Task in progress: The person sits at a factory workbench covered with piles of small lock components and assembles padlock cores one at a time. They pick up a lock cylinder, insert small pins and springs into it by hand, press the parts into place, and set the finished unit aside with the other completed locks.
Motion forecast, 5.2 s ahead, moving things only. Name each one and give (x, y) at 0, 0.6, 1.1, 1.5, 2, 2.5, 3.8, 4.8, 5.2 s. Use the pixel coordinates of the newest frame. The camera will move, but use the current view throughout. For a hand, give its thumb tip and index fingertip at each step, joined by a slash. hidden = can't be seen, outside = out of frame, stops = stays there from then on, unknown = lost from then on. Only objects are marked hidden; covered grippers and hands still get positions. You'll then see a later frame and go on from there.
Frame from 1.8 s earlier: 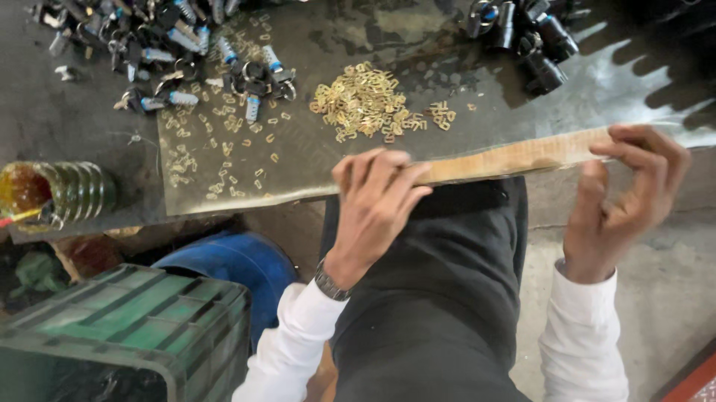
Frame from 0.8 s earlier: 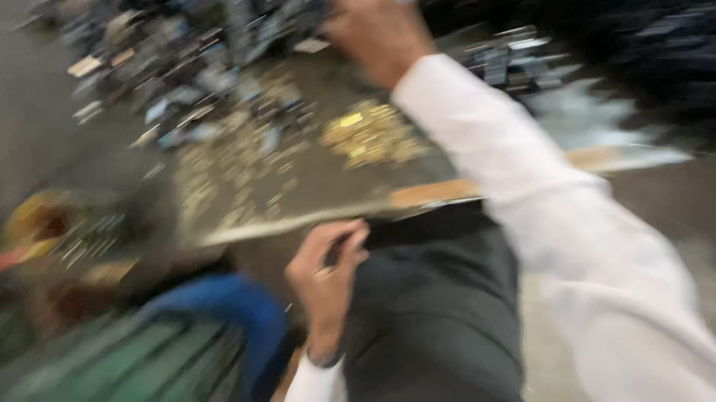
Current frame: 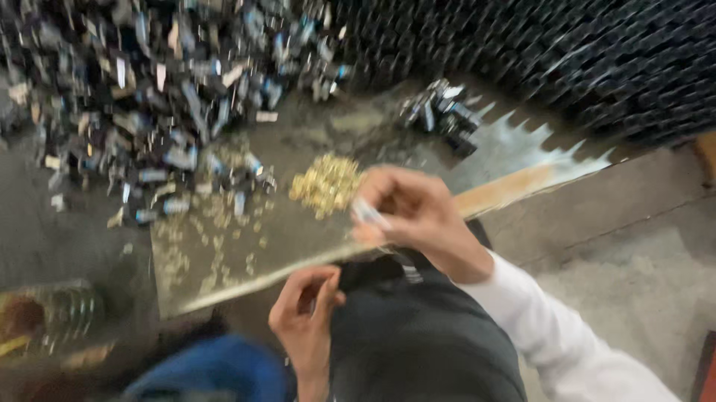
grey and blue lock core with keys: (373, 218) (416, 281) (416, 284) (417, 284) (417, 283) (408, 301) (421, 294) (429, 327) (430, 311)
black cylindrical lock housing: hidden hidden hidden hidden hidden hidden (479, 276) (462, 314) (461, 308)
small silver metal clip: hidden hidden hidden hidden hidden hidden (435, 288) (438, 322) (439, 306)
left hand: (333, 275)/(331, 271) (396, 284)/(394, 274) (405, 284)/(400, 279) (404, 284)/(400, 278) (405, 284)/(400, 277) (408, 307)/(408, 292) (414, 299)/(399, 289) (420, 333)/(410, 327) (416, 317)/(412, 311)
right hand: (375, 230)/(373, 218) (421, 292)/(424, 282) (418, 298)/(425, 285) (420, 297)/(426, 286) (418, 295)/(426, 285) (452, 297)/(455, 269) (503, 264)/(488, 261) (465, 290)/(457, 306) (447, 301)/(439, 304)

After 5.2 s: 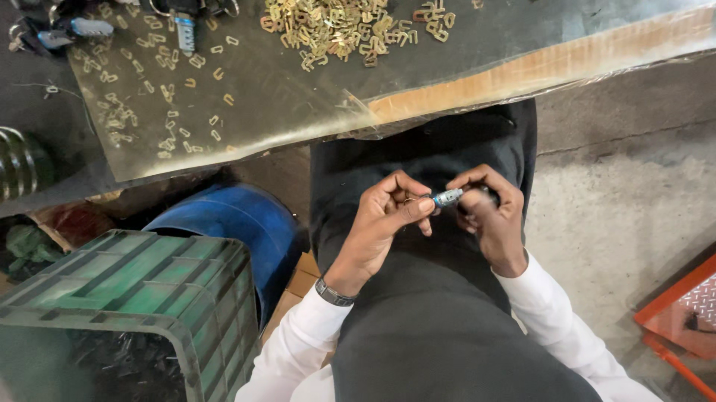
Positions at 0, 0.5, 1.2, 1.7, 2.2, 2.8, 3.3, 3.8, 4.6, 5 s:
grey and blue lock core with keys: (444, 199) (436, 180) (432, 172) (430, 173) (400, 189) (432, 170) (429, 172) (462, 183) (467, 181) (457, 185)
black cylindrical lock housing: (483, 199) (487, 198) (504, 192) (563, 106) (550, 132) (597, 43) (588, 10) stops
small silver metal clip: (456, 194) (463, 187) (486, 187) (534, 87) (517, 28) stops
left hand: (426, 203)/(422, 195) (426, 186)/(415, 183) (431, 137)/(432, 121) (425, 173)/(426, 166) (433, 182)/(429, 178) (423, 176)/(424, 173) (422, 173)/(420, 168) (447, 195)/(439, 187) (439, 185)/(438, 172) (434, 180)/(436, 169)
right hand: (468, 189)/(456, 190) (455, 192)/(456, 186) (482, 196)/(479, 183) (507, 98)/(541, 79) (587, 144)/(568, 116) (564, 56)/(622, 23) (612, 60)/(678, 23) (458, 196)/(451, 176) (479, 191)/(466, 184) (474, 188)/(463, 192)

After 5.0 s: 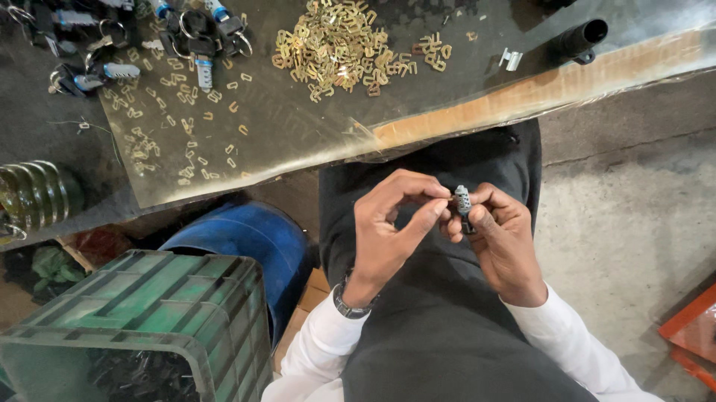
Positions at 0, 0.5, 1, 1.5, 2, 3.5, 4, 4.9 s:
grey and blue lock core with keys: (463, 203) (459, 203) (462, 207) (429, 154) (414, 100) (406, 92) stops
black cylindrical lock housing: (577, 41) (577, 41) (577, 41) (577, 41) (584, 43) (581, 153) (519, 171) (486, 182)
small silver metal clip: (510, 59) (510, 59) (510, 59) (510, 59) (510, 59) (493, 155) (480, 166) (456, 187)
left hand: (439, 201)/(441, 190) (445, 203)/(438, 193) (448, 209)/(443, 185) (431, 165)/(425, 149) (432, 120)/(427, 74) (489, 171)/(484, 141) (457, 188)/(464, 163) (464, 199)/(453, 172)
right hand: (479, 207)/(469, 210) (468, 208)/(464, 208) (466, 213)/(465, 208) (577, 114)/(608, 100) (552, 76)/(584, 46) (593, 171)/(567, 144) (517, 184)/(529, 163) (484, 195)/(500, 172)

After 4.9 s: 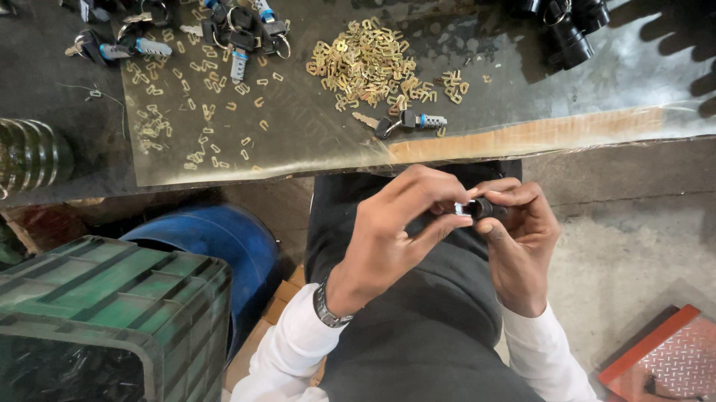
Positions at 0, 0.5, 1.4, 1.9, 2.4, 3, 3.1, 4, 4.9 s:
grey and blue lock core with keys: (425, 121) (425, 121) (425, 121) (425, 121) (425, 121) (425, 121) (425, 121) (425, 121) (431, 207)
black cylindrical lock housing: (486, 209) (477, 209) (508, 72) stops
left hand: (465, 221)/(461, 195) (465, 230)/(484, 177) unknown
right hand: (479, 221)/(494, 203) (476, 220)/(486, 200) outside/(705, 244) (582, 318)/(561, 249) (535, 306)/(527, 237) (466, 192)/(473, 179) (488, 153)/(505, 140) (440, 150)/(456, 124) (443, 217)/(445, 207)

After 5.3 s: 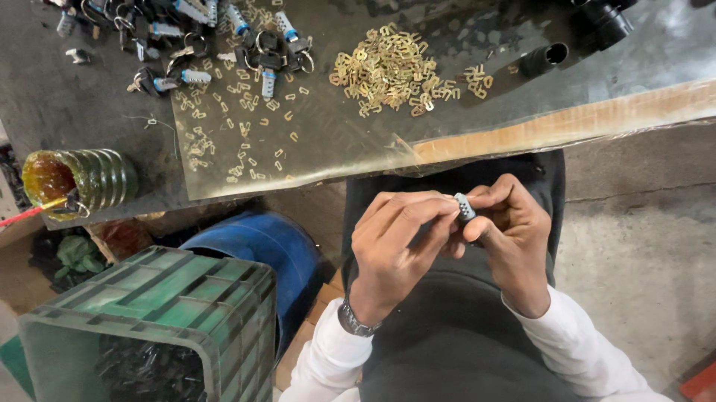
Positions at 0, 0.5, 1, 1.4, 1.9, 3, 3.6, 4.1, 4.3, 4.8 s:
grey and blue lock core with keys: (464, 208) (415, 214) (430, 201) (470, 223) (484, 240) (608, 102) (577, 46) stops
black cylindrical lock housing: (543, 59) (543, 59) (544, 117) (523, 219) (516, 242) (647, 108) (616, 61) stops
left hand: (451, 211)/(446, 201) (417, 222)/(427, 208) (414, 202)/(442, 180) (449, 227)/(438, 220) (464, 240)/(455, 247) (469, 189)/(457, 171) (299, 10)/outside unknown
right hand: (463, 217)/(483, 208) (524, 180)/(547, 164) (528, 131)/(568, 111) (541, 233)/(531, 205) (529, 224)/(527, 233) (596, 122)/(632, 90) (574, 159)/(592, 151) (484, 185)/(491, 176) (495, 177)/(504, 171) (473, 180)/(479, 170)

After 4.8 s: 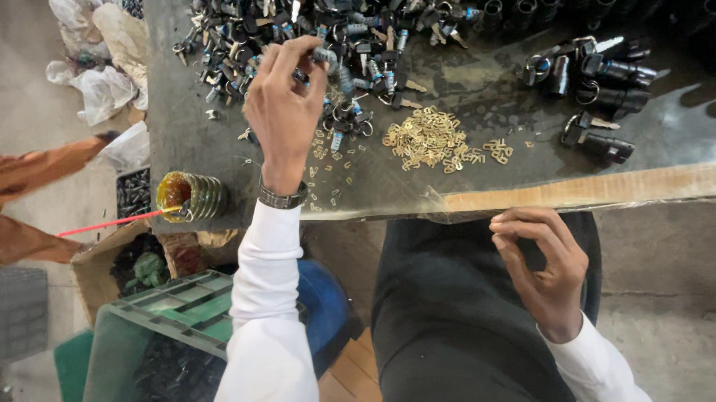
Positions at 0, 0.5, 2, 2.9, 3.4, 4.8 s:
grey and blue lock core with keys: (321, 56) (508, 257) (513, 260) (504, 264) (485, 264) (479, 261)
left hand: (318, 59)/(314, 42) (457, 208)/(448, 186) (487, 254)/(484, 245) (491, 258)/(488, 247) (481, 270)/(482, 257) (463, 265)/(474, 259)
right hand: (496, 236)/(500, 226) (499, 254)/(470, 259) (514, 272)/(504, 258) (506, 278)/(498, 264) (531, 275)/(536, 264) (539, 266)/(559, 228)

